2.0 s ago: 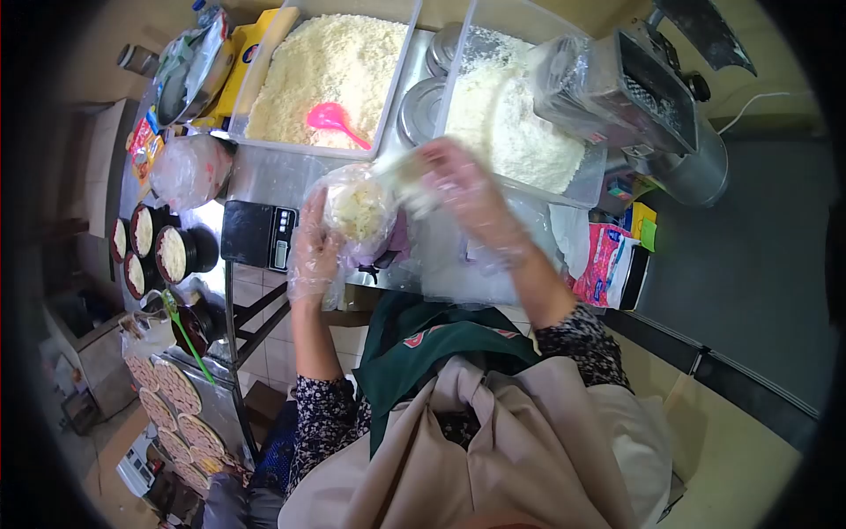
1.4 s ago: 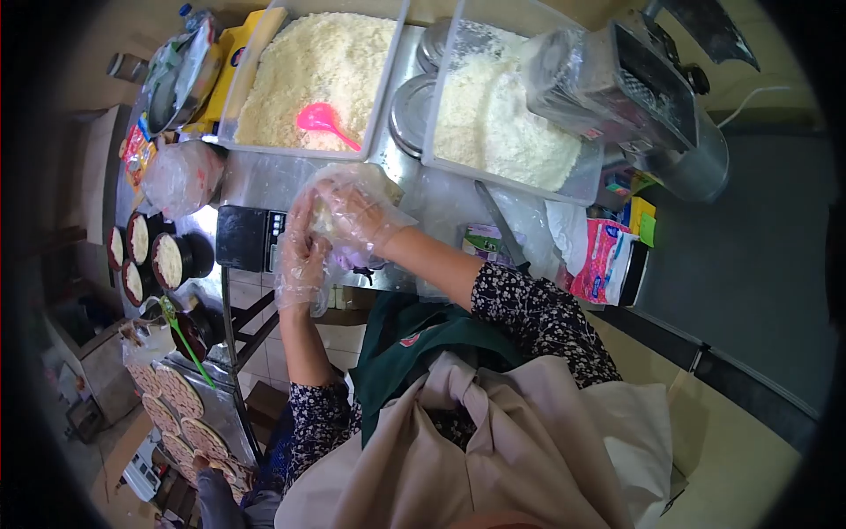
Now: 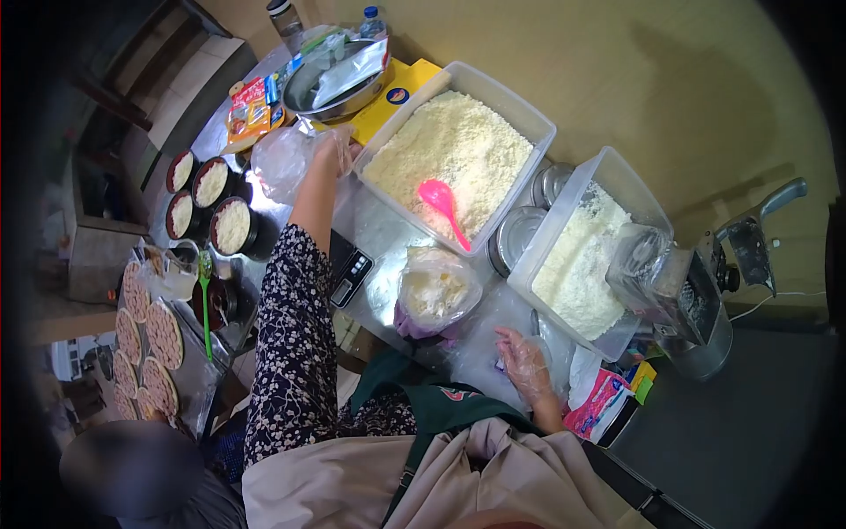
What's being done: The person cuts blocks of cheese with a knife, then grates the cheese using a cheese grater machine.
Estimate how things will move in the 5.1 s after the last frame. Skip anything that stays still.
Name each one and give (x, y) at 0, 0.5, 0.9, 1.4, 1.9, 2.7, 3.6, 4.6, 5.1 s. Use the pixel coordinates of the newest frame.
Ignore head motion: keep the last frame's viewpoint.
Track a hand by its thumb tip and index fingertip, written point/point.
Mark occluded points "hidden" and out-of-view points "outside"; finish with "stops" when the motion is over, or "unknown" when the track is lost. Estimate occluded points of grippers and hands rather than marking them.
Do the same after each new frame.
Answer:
yellow cardboard cheese box: (389, 103) (389, 103) (388, 105) (397, 110) (401, 113) (392, 115) (355, 135) (507, 380) (511, 383)
left hand: (353, 126)/(356, 130) (352, 121)/(360, 121) (354, 128)/(360, 129) (363, 131)/(368, 130) (366, 144)/(374, 143) (342, 155)/(354, 153) (254, 201)/(254, 193) (447, 369)/(450, 358) (455, 381)/(452, 370)
right hand: (502, 345)/(500, 329) (462, 256)/(454, 240) (420, 73)/(421, 68) (420, 70)/(427, 63) (414, 73)/(431, 66) (417, 55)/(427, 51) (437, 88)/(457, 59) (557, 416)/(567, 401) (559, 418)/(575, 404)

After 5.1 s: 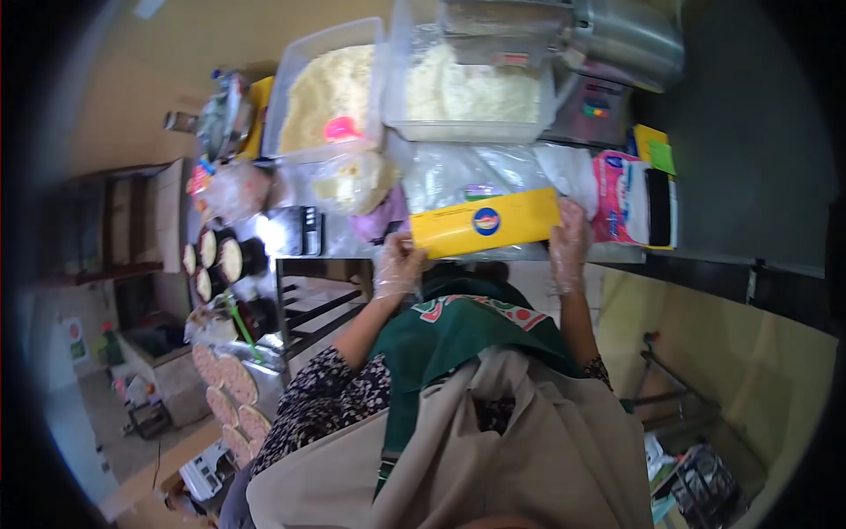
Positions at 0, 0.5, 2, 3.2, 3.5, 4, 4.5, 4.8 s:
left hand: (423, 250)/(414, 241) (421, 253)/(410, 245) (422, 247)/(416, 249) (449, 269)/(450, 252) (441, 250)/(427, 237) (450, 254)/(440, 243) (449, 256)/(450, 244) (453, 259)/(453, 243)

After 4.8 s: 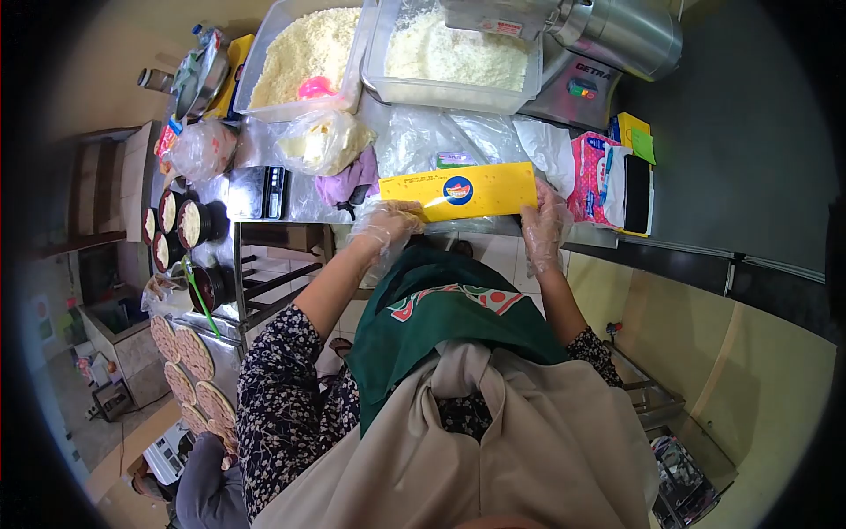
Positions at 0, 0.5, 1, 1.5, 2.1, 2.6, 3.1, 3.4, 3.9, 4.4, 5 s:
yellow cardboard cheese box: (457, 192) (458, 192) (459, 189) (461, 192) (449, 193) (454, 191) (458, 191) (455, 192) (449, 170) (451, 156) (404, 156)
wrapped cheese block with red label: hidden hidden hidden hidden hidden (452, 185) (452, 185) (451, 185) (429, 197) (428, 180) (477, 158)
left hand: (422, 226)/(422, 211) (422, 223)/(419, 208) (438, 219)/(429, 198) (454, 219)/(456, 198) (453, 242)/(453, 228) (389, 202)/(386, 192) (403, 217)/(408, 202) (406, 216)/(412, 198) (373, 185)/(363, 180) (383, 171)/(382, 171) (372, 121)/(352, 141)
right hand: (524, 205)/(533, 182) (525, 205)/(535, 182) (533, 202)/(539, 178) (496, 210)/(492, 188) (469, 202)/(443, 170) (473, 135)/(465, 110) (487, 178)/(483, 165) (487, 178)/(489, 168) (452, 207)/(426, 166) (452, 205)/(441, 146) (450, 199)/(490, 146)

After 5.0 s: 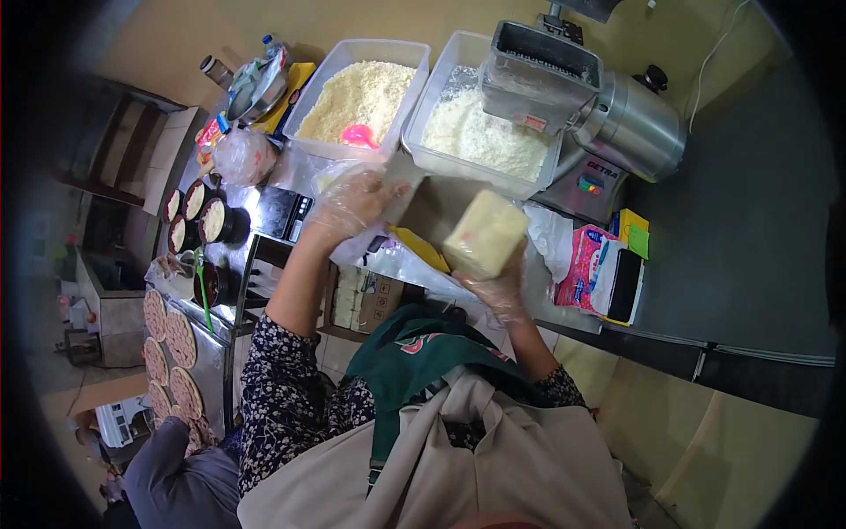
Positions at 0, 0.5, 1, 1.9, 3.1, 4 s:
yellow cardboard cheese box: (426, 222) (302, 272) (244, 290) (269, 334) (352, 340) (357, 328)
wrapped cheese block with red label: (485, 235) (553, 259) (451, 235) (457, 246) stops
left hand: (408, 188)/(385, 198) (213, 288)/(218, 291) (162, 352)/(166, 344) (261, 365)/(262, 348) (364, 353)/(369, 354) (358, 342)/(366, 335)
right hand: (456, 266)/(498, 227) (588, 263)/(573, 233) (430, 245)/(455, 205) (301, 332)/(318, 322) (363, 313)/(373, 306) (384, 336)/(385, 329)

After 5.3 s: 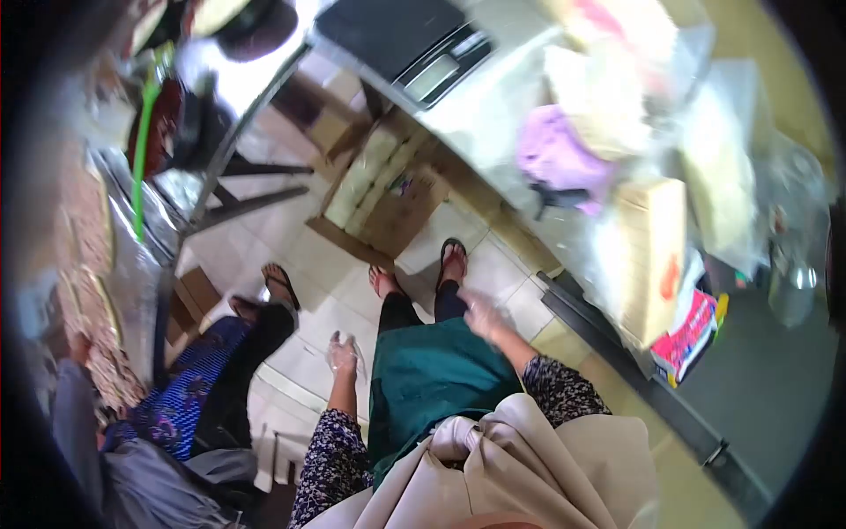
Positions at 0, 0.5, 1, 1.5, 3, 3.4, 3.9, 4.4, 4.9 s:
wrapped cheese block with red label: (648, 262) (648, 262) (655, 275) (652, 273) (677, 290) stops
black-handled knife: hidden (691, 305) (691, 305) (701, 322) (717, 303) (719, 306) (719, 306) (722, 305) (708, 315)
left hand: (350, 335)/(335, 331) (585, 316)/(621, 265) (654, 271)/(692, 235) (630, 298)/(660, 232) (629, 294)/(661, 238) unknown
right hand: (468, 310)/(464, 288) (595, 381)/(592, 373) (660, 320)/(668, 293) (667, 326)/(677, 302) (648, 336)/(650, 337) (650, 337)/(654, 339) (652, 335)/(654, 337) (651, 338)/(654, 338) (641, 343)/(639, 348)

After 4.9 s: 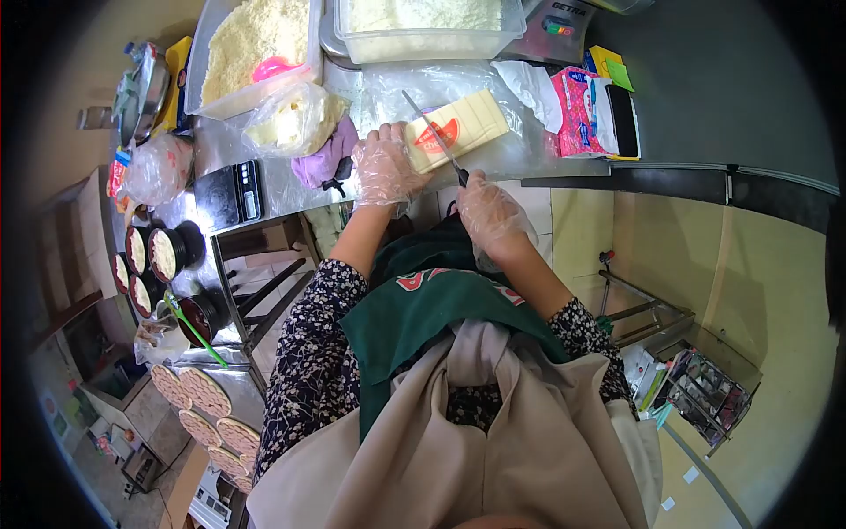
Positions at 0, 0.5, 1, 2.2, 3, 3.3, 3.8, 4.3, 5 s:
wrapped cheese block with red label: (442, 135) (442, 135) (442, 135) (442, 135) (440, 141) (456, 145) (455, 151) (449, 147) (472, 130)
black-handled knife: (436, 138) (437, 136) (447, 156) (439, 155) (438, 141) (454, 170) (456, 179) (451, 176) (448, 166)
left hand: (427, 170)/(402, 127) (431, 171)/(399, 126) (449, 89)/(446, 80) (431, 90)/(421, 76) (428, 168)/(413, 134) (451, 185)/(422, 137) (463, 180)/(423, 143) (452, 178)/(420, 140) (382, 120)/(362, 128)
right hand: (459, 190)/(476, 189) (459, 191)/(477, 190) (463, 194)/(476, 194) (450, 191)/(462, 182) (452, 191)/(463, 188) (463, 209)/(477, 205) (463, 216)/(476, 213) (458, 214)/(469, 211) (458, 203)/(473, 200)

